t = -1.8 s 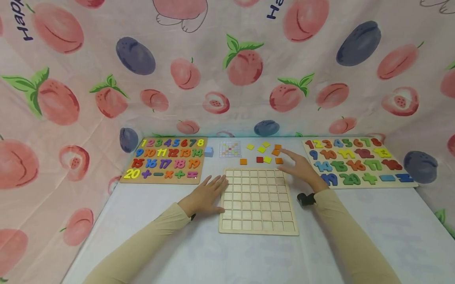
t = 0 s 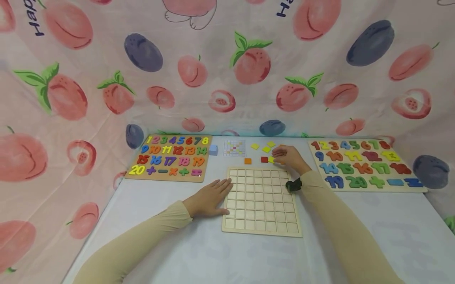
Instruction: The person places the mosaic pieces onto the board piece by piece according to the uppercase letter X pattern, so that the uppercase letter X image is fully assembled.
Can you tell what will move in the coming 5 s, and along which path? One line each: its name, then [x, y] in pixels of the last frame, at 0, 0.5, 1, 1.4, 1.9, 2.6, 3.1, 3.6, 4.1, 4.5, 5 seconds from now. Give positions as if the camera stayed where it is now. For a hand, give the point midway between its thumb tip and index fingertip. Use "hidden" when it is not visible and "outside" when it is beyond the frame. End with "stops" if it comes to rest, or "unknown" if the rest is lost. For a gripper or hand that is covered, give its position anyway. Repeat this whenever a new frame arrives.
yellow square tile: [272, 160] [272, 160] [272, 160] [272, 161] [272, 161] [272, 161] [273, 160] [274, 158] [273, 157] [268, 156] [254, 165]
right hand: [273, 156] [273, 158] [273, 159] [274, 159] [273, 162] [274, 161] [275, 161] [276, 160] [276, 159] [270, 157] [256, 167]

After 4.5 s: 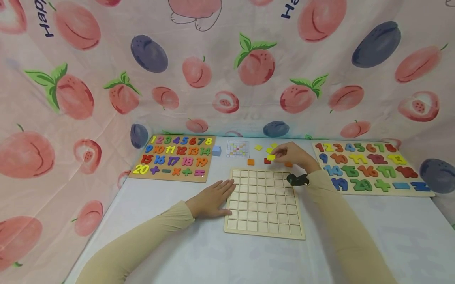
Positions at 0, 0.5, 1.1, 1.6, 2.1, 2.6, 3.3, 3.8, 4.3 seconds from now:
yellow square tile: [271, 157] [257, 166] [246, 176] [244, 178] stops
right hand: [274, 158] [260, 168] [248, 176] [247, 179] [246, 180] [247, 180] [265, 154] [272, 146] [270, 147]

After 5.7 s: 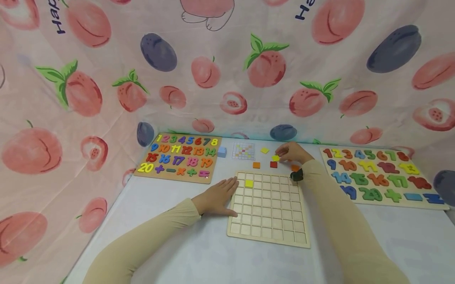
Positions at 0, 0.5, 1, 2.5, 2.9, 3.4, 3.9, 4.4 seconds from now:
yellow square tile: [276, 158] [278, 160] [279, 160] [273, 156] [269, 162] [259, 180] [258, 189] [258, 190]
right hand: [278, 157] [279, 160] [280, 161] [274, 158] [271, 165] [262, 182] [261, 191] [261, 192]

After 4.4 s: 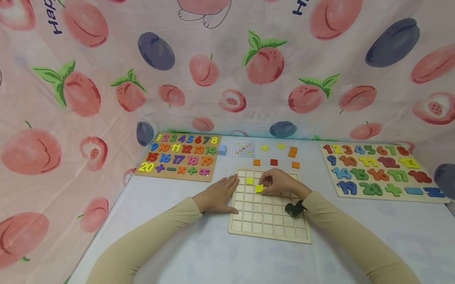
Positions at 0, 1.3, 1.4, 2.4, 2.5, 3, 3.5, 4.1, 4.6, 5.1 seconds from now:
right hand: [262, 190] [261, 190] [262, 190] [262, 187] [263, 187] [267, 178] [276, 159] [275, 162] stops

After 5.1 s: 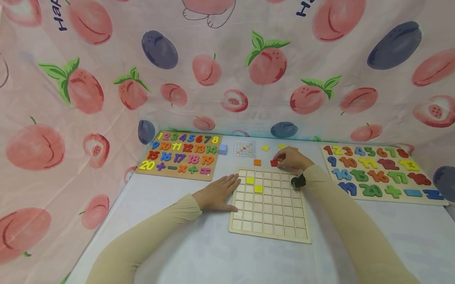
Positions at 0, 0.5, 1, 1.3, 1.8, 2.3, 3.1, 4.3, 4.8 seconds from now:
red square tile: [274, 163] [274, 162] [275, 163] [274, 162] [275, 162] [273, 162] [269, 183] [268, 198] [268, 199]
right hand: [276, 163] [276, 164] [276, 164] [276, 163] [276, 163] [275, 164] [270, 186] [270, 198] [271, 197]

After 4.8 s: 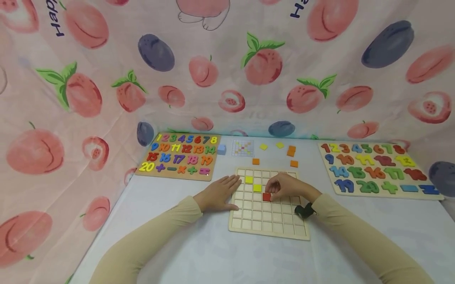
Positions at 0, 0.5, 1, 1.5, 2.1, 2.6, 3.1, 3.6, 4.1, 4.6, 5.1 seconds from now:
orange square tile: [294, 164] [294, 164] [294, 164] [294, 164] [294, 164] [294, 164] [294, 164] [294, 164] [294, 162] [290, 166] [284, 175]
right hand: [269, 196] [270, 194] [279, 179] [291, 164] [295, 157] [295, 162] [295, 164] [295, 164] [295, 164] [291, 167] [285, 176]

